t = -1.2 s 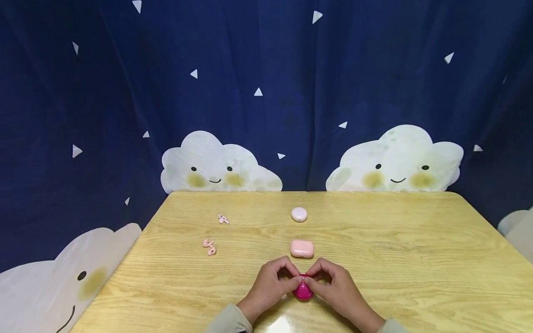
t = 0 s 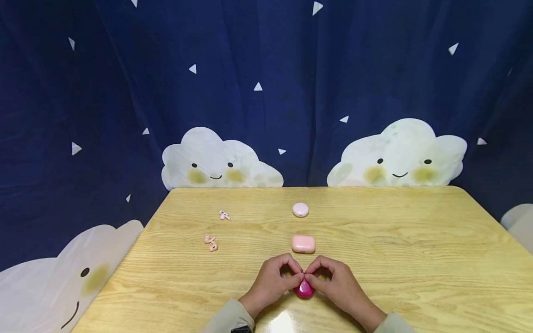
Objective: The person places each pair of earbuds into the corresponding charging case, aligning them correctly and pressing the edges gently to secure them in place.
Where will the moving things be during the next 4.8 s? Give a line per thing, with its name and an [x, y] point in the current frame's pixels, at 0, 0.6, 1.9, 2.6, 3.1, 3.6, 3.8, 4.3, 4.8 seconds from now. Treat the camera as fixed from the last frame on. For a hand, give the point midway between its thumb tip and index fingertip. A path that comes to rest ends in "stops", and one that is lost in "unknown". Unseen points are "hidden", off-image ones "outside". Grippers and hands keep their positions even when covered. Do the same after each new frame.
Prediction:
left hand: [303, 275] [303, 276] [303, 273] [302, 272] [302, 270] [299, 265] [297, 262] [291, 250] [291, 247]
right hand: [307, 275] [308, 276] [309, 274] [309, 274] [310, 272] [311, 265] [314, 261] [321, 250] [321, 248]

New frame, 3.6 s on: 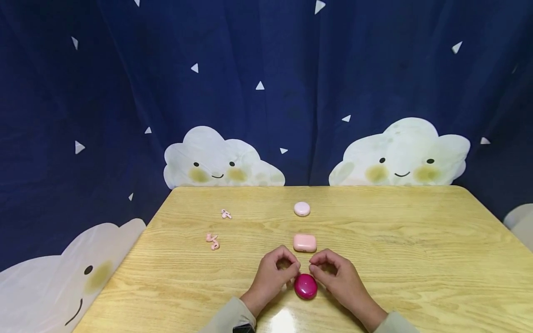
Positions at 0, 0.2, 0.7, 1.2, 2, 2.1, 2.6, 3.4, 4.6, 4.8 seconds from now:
left hand: [300, 264] [299, 261] [292, 249] [293, 246] [294, 245] [294, 245] [295, 246] [294, 248] stops
right hand: [313, 265] [315, 260] [322, 250] stops

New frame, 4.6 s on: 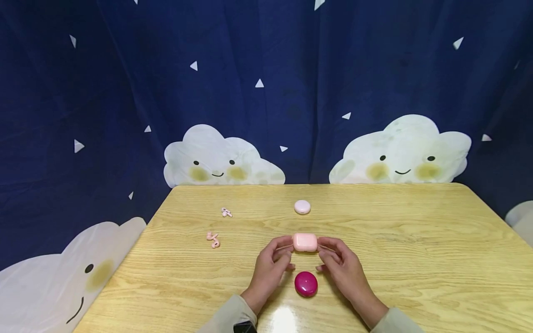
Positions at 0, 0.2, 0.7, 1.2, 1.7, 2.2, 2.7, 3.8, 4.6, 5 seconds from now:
left hand: [292, 246] [292, 248] [293, 247] [293, 247] [294, 248] [297, 240] [299, 232] [302, 237] stops
right hand: [321, 246] [321, 246] [320, 246] [318, 247] [320, 247] [320, 243] [318, 236] [314, 237] stops

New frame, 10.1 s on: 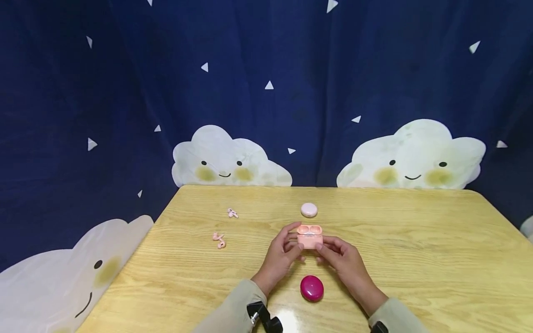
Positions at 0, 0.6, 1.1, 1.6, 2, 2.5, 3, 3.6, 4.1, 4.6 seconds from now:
left hand: [304, 234] [304, 234] [304, 234] [296, 232] [284, 224] [263, 220] [236, 227] [226, 238] [227, 243] [225, 242]

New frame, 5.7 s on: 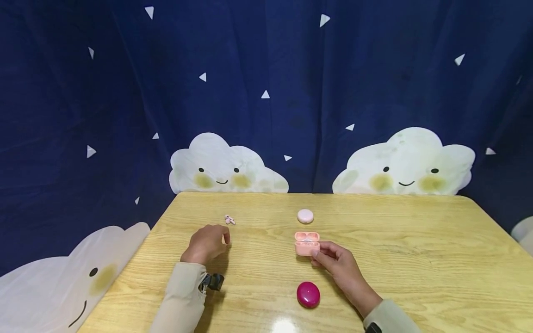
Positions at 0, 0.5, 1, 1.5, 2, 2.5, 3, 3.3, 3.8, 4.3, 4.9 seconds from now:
pink earbud: [224, 240] [226, 239] [227, 237] [231, 236] [241, 236] [250, 239] [254, 232] [261, 226] [273, 223] stops
left hand: [228, 245] [233, 244] [232, 243] [236, 240] [246, 240] [252, 240] [259, 235] [269, 233] [281, 229] [281, 226] [279, 223]

